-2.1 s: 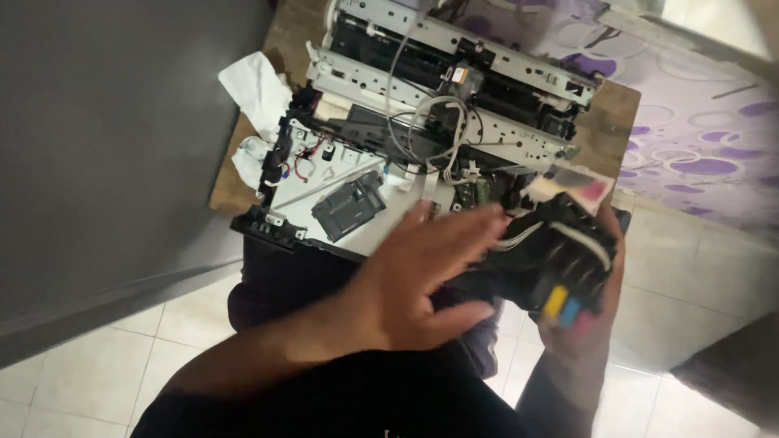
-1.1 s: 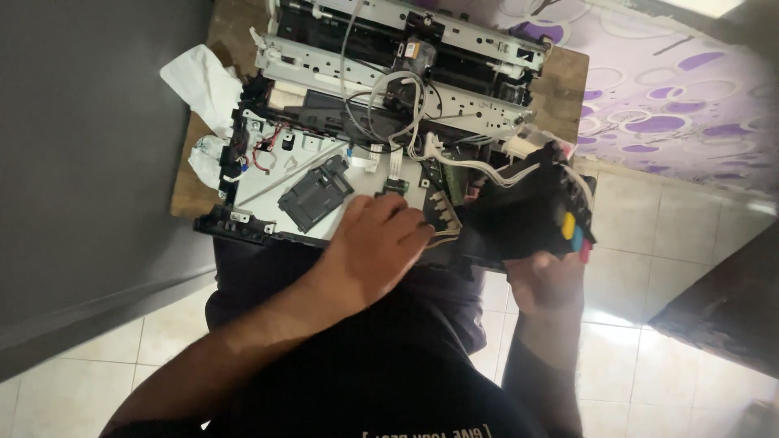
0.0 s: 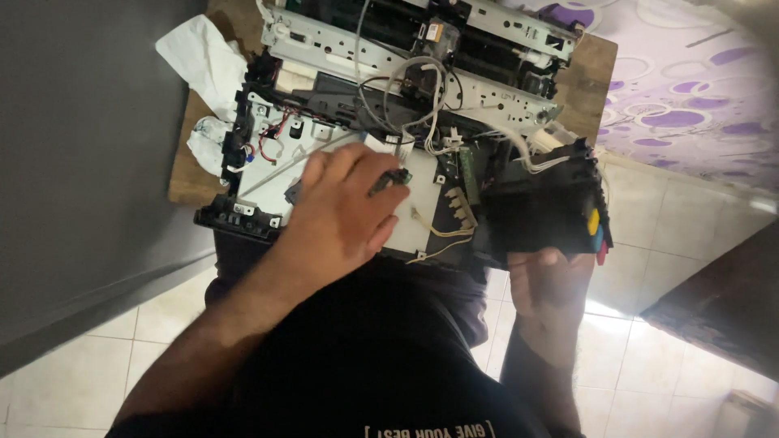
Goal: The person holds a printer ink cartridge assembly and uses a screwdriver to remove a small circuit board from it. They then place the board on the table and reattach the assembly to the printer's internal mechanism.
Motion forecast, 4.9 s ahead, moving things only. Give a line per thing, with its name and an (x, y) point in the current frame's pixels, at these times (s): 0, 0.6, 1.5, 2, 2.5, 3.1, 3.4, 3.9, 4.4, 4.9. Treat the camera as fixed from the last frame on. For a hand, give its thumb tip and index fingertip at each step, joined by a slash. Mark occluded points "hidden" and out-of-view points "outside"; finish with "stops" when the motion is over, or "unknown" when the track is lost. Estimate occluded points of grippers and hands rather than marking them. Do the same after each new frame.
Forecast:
black ink cartridge assembly with colored tabs: (545, 209) (542, 206) (513, 214) (488, 219) (441, 214) (436, 175) (429, 181) (422, 217) (419, 223) (415, 215)
small square green circuit board with connector: (392, 180) (367, 168) stops
dark gray plastic cover: (296, 191) (309, 169) stops
left hand: (400, 217)/(405, 193) (428, 261)/(431, 231) (437, 238)/(438, 229) (415, 301)/(410, 266) (431, 258)/(409, 187) (430, 199)/(408, 162) (423, 209)/(404, 159) (408, 254)/(406, 177) (401, 269)/(402, 182) (394, 255)/(398, 177)
right hand: (543, 247)/(555, 206) (541, 241)/(552, 218) (477, 243)/(557, 169) (448, 268)/(549, 182) (434, 288)/(520, 192) (431, 284)/(433, 223) (432, 266)/(423, 256) (445, 295)/(434, 284) (440, 295)/(431, 266) (443, 289)/(438, 261)

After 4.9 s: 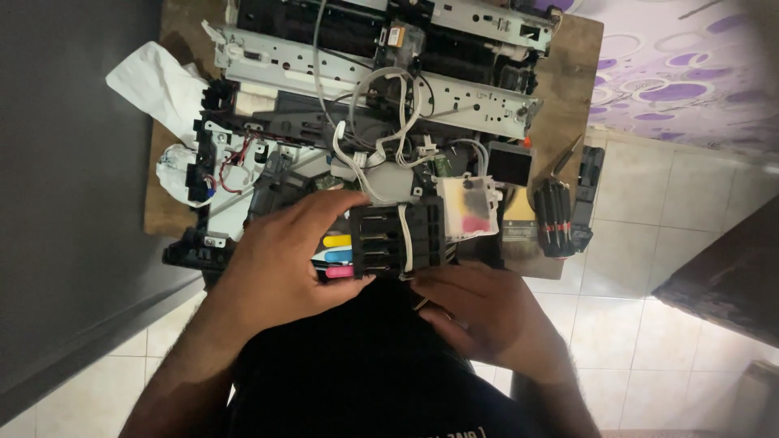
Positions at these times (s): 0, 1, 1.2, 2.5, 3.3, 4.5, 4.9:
black ink cartridge assembly with colored tabs: (386, 240) (390, 238) (400, 240) (398, 250) (401, 254) stops
narrow green circuit board with white cable: (442, 167) (442, 167) (442, 167) (441, 170) (444, 168) (491, 156) (487, 186)
left hand: (368, 282)/(364, 202) (389, 304)/(379, 185) (403, 298)/(402, 195) (395, 290)/(408, 206) (393, 291)/(411, 214) (396, 297)/(411, 220) (394, 298)/(408, 220)
right hand: (420, 314)/(412, 287) (517, 182)/(523, 164) (554, 186)/(554, 189) (445, 179)/(442, 155) (448, 178)/(451, 164) (475, 118)/(463, 117) (488, 99)/(496, 113)

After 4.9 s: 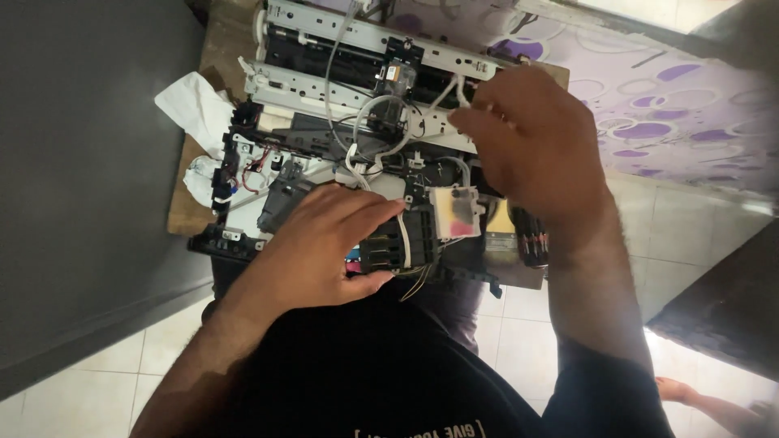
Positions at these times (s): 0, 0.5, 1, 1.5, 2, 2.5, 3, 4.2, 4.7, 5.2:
narrow green circuit board with white cable: (467, 183) (462, 214) (455, 246) (439, 237) (431, 235) (430, 231) (428, 233) (431, 233) (428, 231) (424, 229)
left hand: (388, 279)/(401, 209) (388, 280)/(399, 206) (407, 286)/(404, 207) (410, 281)/(405, 205) (410, 278)/(403, 204) (410, 281)/(403, 205) (409, 281)/(404, 207) stops
right hand: (463, 108)/(468, 118) (566, 121)/(545, 124) (466, 213)/(474, 210) (446, 208)/(451, 208) (432, 208)/(437, 207) (429, 201)/(434, 203) (431, 212)/(431, 197) (433, 277)/(424, 198) stops

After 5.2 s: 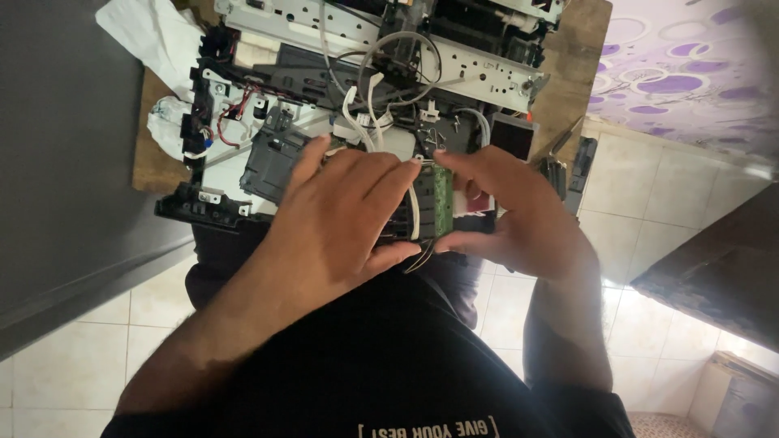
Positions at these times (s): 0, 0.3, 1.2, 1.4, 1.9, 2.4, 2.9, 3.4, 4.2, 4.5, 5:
black ink cartridge assembly with colored tabs: (409, 212) (410, 211) (428, 204) (431, 196) (437, 193) (431, 173) (426, 170) (429, 170) (431, 174) stops
narrow green circuit board with white cable: (443, 201) (446, 202) (450, 213) (448, 207) (450, 203) (449, 179) (443, 172) (446, 173) (447, 177) stops
left hand: (411, 254)/(411, 169) (412, 254)/(413, 169) (435, 248)/(450, 174) (435, 245)/(447, 176) (418, 253)/(443, 174) (418, 194)/(440, 172) (417, 195)/(436, 172) (423, 193)/(438, 171) (423, 200)/(439, 175) (421, 206)/(438, 173) (426, 206)/(445, 182)
right hand: (441, 257)/(438, 159) (461, 259)/(464, 137) (465, 111)/(460, 104) (474, 117)/(471, 109) (486, 122)/(486, 112) (471, 108)/(471, 113) (450, 106)/(438, 51) (481, 94)/(472, 95) (433, 117)/(449, 127) (448, 130)/(455, 118) (465, 138)/(458, 108)

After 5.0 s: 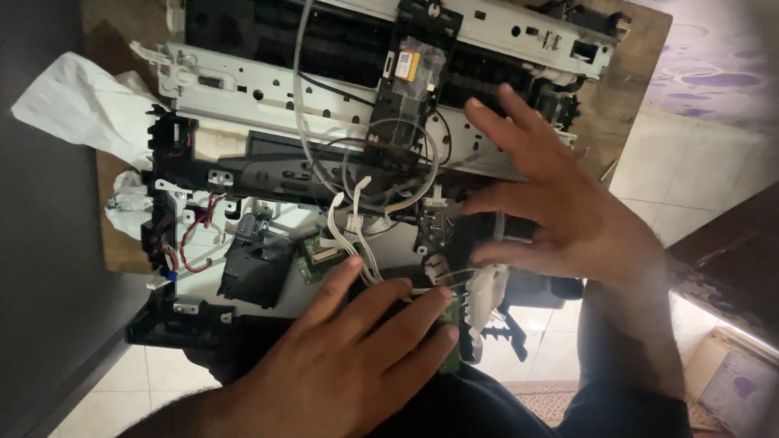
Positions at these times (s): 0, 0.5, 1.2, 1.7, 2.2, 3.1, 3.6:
black ink cartridge assembly with colored tabs: (435, 326) (432, 332) (430, 332) (428, 336) (428, 333) (427, 343) (428, 341)
left hand: (424, 376)/(448, 336) (423, 377)/(443, 338) (417, 380)/(443, 341) (418, 385)/(445, 344) (414, 388)/(443, 344) (416, 387)/(440, 356) (416, 388)/(443, 349)
right hand: (473, 258)/(467, 216) (443, 231)/(451, 230) (435, 239)/(444, 227) (437, 240)/(443, 232) (508, 389)/(513, 372) (488, 396)/(483, 366) (450, 374)/(461, 362)

